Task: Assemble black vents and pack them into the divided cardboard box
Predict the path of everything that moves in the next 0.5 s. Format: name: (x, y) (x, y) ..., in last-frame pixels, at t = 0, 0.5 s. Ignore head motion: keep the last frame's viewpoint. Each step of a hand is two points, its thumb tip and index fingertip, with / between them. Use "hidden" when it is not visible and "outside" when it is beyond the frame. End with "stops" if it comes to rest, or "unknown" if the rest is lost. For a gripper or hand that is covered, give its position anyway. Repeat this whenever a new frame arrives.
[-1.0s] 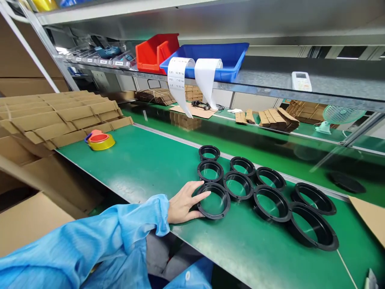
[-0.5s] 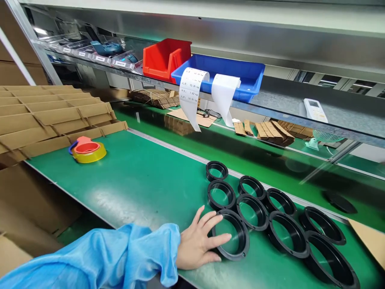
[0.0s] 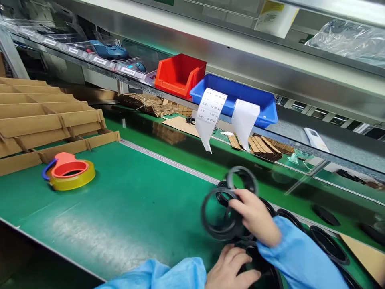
bunch of black plastic rings: (229, 205) (186, 208)
left hand: (256, 286)/(259, 274) (261, 288)/(251, 268)
right hand: (238, 207)/(232, 209) (195, 202)/(190, 201)

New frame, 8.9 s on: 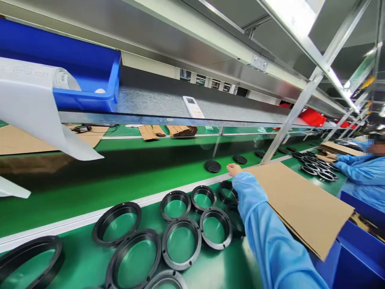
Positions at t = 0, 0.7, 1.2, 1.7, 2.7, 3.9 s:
round black louvered vent: (212, 166) (199, 161) outside outside outside outside
right hand: (226, 170)/(229, 169) (198, 160)/(200, 165) outside outside outside unknown

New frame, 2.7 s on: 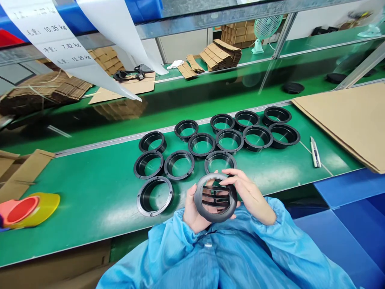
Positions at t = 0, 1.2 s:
right hand: (236, 181)/(221, 185) (216, 230)/(212, 191)

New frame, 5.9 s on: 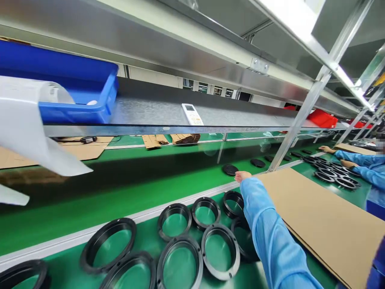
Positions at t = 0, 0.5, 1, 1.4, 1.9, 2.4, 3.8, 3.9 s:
round black louvered vent: (230, 170) (220, 193) (184, 275) hidden hidden hidden hidden hidden

